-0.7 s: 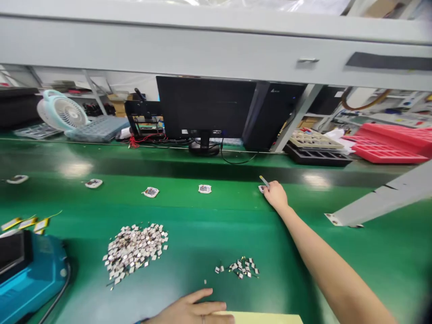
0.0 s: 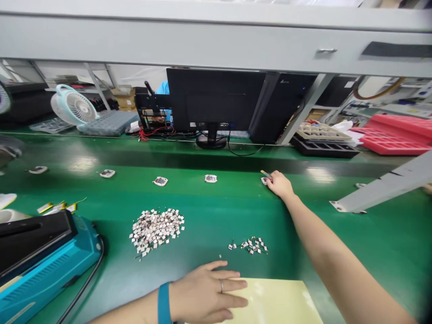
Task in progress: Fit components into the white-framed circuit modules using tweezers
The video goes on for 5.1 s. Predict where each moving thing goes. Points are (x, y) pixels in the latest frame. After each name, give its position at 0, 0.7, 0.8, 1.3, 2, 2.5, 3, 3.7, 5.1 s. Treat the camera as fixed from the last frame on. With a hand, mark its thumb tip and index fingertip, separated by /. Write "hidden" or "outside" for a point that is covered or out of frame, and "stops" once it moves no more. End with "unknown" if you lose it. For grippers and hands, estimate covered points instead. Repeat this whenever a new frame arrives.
yellow-tipped metal tweezers: (267, 175) (264, 305) (259, 287) (249, 295) (240, 314) (267, 242) (272, 240) (267, 251) (286, 228)
yellow backing sheet with black adhesive strips: (270, 303) (270, 303) (255, 316) (249, 294) (254, 294) (262, 297) stops
white-framed circuit module: (265, 181) (228, 177) stops
small white wired component: hidden hidden hidden hidden (241, 251) (246, 265) (251, 260) (249, 261) (273, 241)
left hand: (235, 316)/(249, 304) (188, 221)/(187, 222) (190, 221)/(188, 220) (234, 244)/(238, 241) (245, 253)/(242, 251) (260, 278)/(247, 269) (256, 268)/(252, 262) (252, 266)/(250, 263) (201, 221)/(204, 215)
right hand: (268, 179)/(272, 181) (261, 302)/(264, 292) (258, 292)/(261, 281) (251, 298)/(252, 291) (254, 310)/(248, 312) (249, 255)/(249, 243) (255, 252)/(258, 241) (255, 262)/(254, 266) (272, 242)/(276, 245)

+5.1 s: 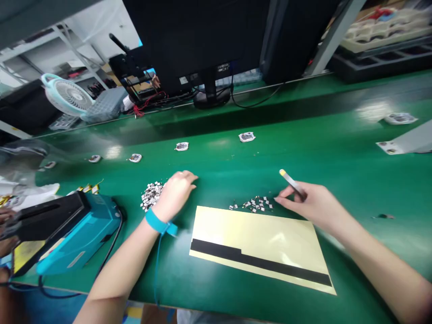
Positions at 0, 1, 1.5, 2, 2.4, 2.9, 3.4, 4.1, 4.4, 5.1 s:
yellow-tipped metal tweezers: (293, 184) (235, 267) (241, 251) (260, 212) (258, 211) (266, 205) (255, 231) (238, 270) (242, 257) (256, 217)
yellow backing sheet with black adhesive strips: (258, 248) (255, 240) (253, 239) (251, 243) stops
small white wired component: hidden (241, 218) (243, 218) (241, 220) (241, 224) (243, 225) (258, 210) (277, 192) stops
small white wired component: hidden hidden hidden hidden hidden hidden hidden (236, 212) (236, 213) (238, 222)
left hand: (197, 188)/(201, 182) (243, 219)/(246, 215) (246, 223)/(241, 221) (245, 222)/(241, 223) (245, 226)/(243, 228) (242, 225)/(242, 217) (177, 183)/(179, 186) (238, 218)/(236, 214) (237, 216)/(239, 212) (239, 225)/(240, 218)
right hand: (273, 200)/(280, 202) (257, 254)/(247, 253) (250, 252)/(248, 255) (243, 223)/(248, 227) (241, 226)/(249, 229) (250, 222)/(257, 220) unknown

